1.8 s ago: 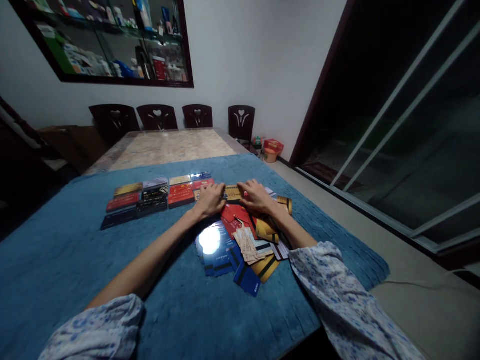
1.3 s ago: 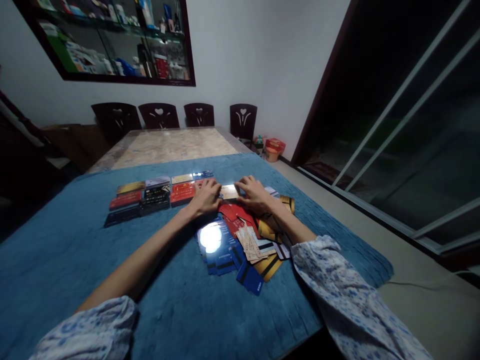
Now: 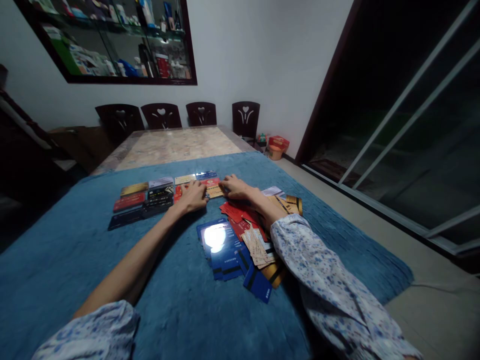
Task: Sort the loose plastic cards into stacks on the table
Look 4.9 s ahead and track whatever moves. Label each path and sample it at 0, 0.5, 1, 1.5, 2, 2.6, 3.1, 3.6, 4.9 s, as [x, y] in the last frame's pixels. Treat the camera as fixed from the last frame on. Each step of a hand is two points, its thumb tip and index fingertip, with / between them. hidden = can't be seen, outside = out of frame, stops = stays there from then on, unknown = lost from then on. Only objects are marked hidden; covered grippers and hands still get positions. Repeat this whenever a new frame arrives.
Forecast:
small stack of red cards: [229, 209] [229, 209] [229, 209] [229, 209] [229, 209] [229, 209] [236, 217] [234, 215] [226, 212]
left hand: [206, 199]/[207, 194] [206, 199]/[205, 195] [205, 199]/[207, 194] [205, 198]/[207, 193] [207, 196]/[211, 194] [215, 198]/[221, 193] [230, 207]/[235, 206] [225, 214]/[234, 215] [218, 214]/[217, 218]
right hand: [225, 194]/[221, 191] [223, 194]/[219, 191] [224, 194]/[220, 194] [223, 194]/[220, 193] [232, 194]/[225, 189] [242, 200]/[236, 197] [241, 206]/[237, 204] [245, 211]/[229, 208] [240, 212]/[230, 213]

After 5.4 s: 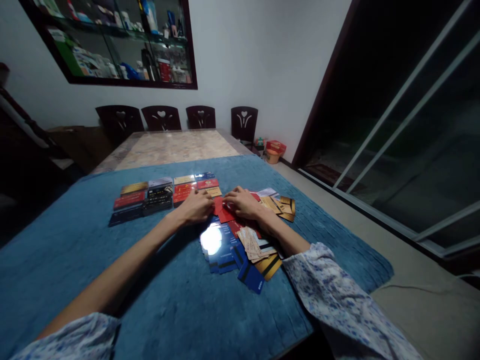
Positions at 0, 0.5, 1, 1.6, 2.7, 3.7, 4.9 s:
left hand: [213, 209]/[211, 213] [221, 211]/[214, 214] [221, 216]/[215, 217] [219, 213]/[213, 219] [206, 203]/[215, 203] [210, 207]/[215, 194] [208, 206]/[213, 197]
right hand: [232, 207]/[221, 204] [229, 208]/[221, 206] [227, 211]/[224, 208] [227, 210]/[223, 207] [230, 196]/[224, 197] [231, 202]/[223, 191] [229, 203]/[224, 192]

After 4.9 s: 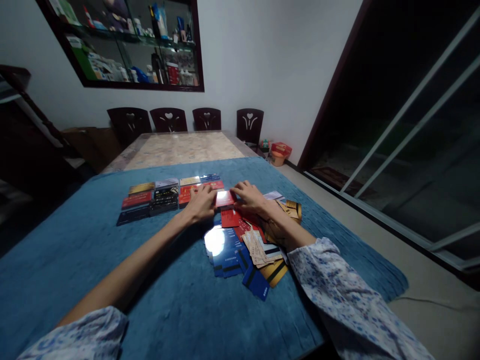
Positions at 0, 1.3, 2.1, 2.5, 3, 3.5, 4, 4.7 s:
small stack of red cards: [225, 199] [214, 181] [214, 184] [214, 184] [215, 184] [214, 184] [215, 184] hidden
left hand: [213, 208]/[218, 199] [206, 188]/[206, 186] [203, 192]/[206, 191] [204, 194]/[207, 191] [204, 194]/[207, 191] [204, 194]/[206, 191] [206, 188]/[209, 187] [223, 192]/[226, 193]
right hand: [234, 205]/[229, 194] [222, 187]/[219, 180] [224, 187]/[220, 185] [223, 187]/[220, 186] [224, 187]/[221, 188] [224, 187]/[219, 185] [229, 186]/[219, 184] [249, 189]/[239, 189]

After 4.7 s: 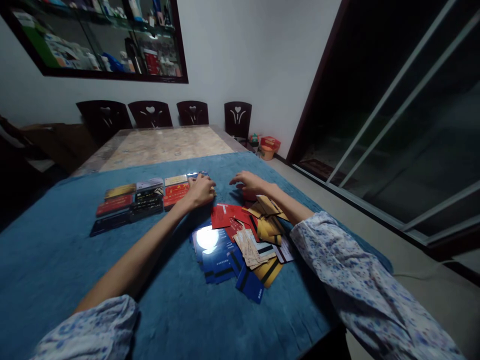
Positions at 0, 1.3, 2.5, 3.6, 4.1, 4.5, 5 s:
left hand: [212, 191]/[216, 191] [262, 216]/[267, 218] [252, 209]/[251, 210] [250, 203]/[249, 199] [250, 204]/[250, 208] [250, 205]/[249, 212] [247, 203]/[246, 209]
right hand: [239, 187]/[229, 186] [266, 200]/[258, 201] [262, 205]/[254, 201] [259, 203]/[255, 201] [259, 202]/[255, 201] [259, 204]/[256, 204] [258, 200]/[258, 204]

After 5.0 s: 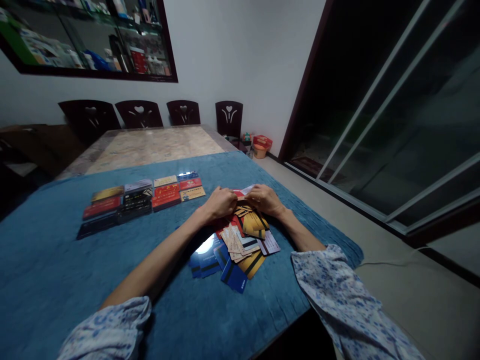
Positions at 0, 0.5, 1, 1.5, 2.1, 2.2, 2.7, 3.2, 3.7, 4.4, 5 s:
small stack of gold cards: [242, 202] [242, 201] [242, 197] [241, 196] [239, 195] [238, 195] [239, 195] [234, 195] [223, 194] [200, 190] [193, 192]
left hand: [234, 202]/[234, 208] [234, 201]/[237, 205] [229, 198]/[238, 196] [228, 198]/[237, 190] [227, 198]/[233, 191] [227, 198]/[233, 190] [228, 198]/[233, 190] [224, 202]/[228, 192] [214, 203]/[217, 192] [194, 200]/[194, 195] [183, 201]/[185, 198]
right hand: [245, 198]/[246, 202] [249, 199]/[243, 201] [250, 194]/[243, 193] [250, 195]/[243, 190] [248, 198]/[240, 189] [248, 198]/[240, 188] [243, 201]/[240, 186] [239, 201]/[236, 188] [229, 202]/[226, 187] [211, 197]/[209, 191] [203, 197]/[198, 190]

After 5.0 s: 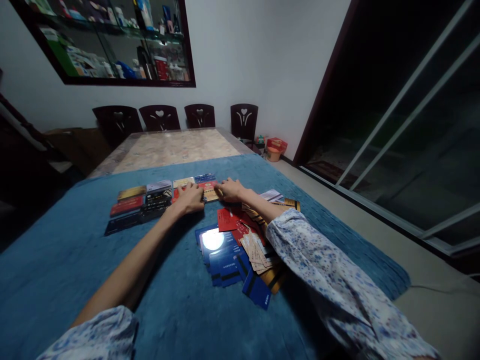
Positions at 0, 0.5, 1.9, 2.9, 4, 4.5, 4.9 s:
small stack of red cards: [227, 219] [227, 219] [227, 219] [227, 219] [220, 215] stops
left hand: [201, 202]/[203, 199] [201, 204]/[203, 200] [205, 201]/[209, 200] [210, 199]/[213, 200] [224, 221]/[215, 223] [223, 221]/[217, 218] [216, 220]/[215, 215]
right hand: [220, 199]/[215, 192] [221, 199]/[216, 194] [226, 197]/[217, 194] [234, 210]/[227, 207] [228, 217]/[223, 217] [229, 216]/[222, 215] [227, 215]/[221, 213]

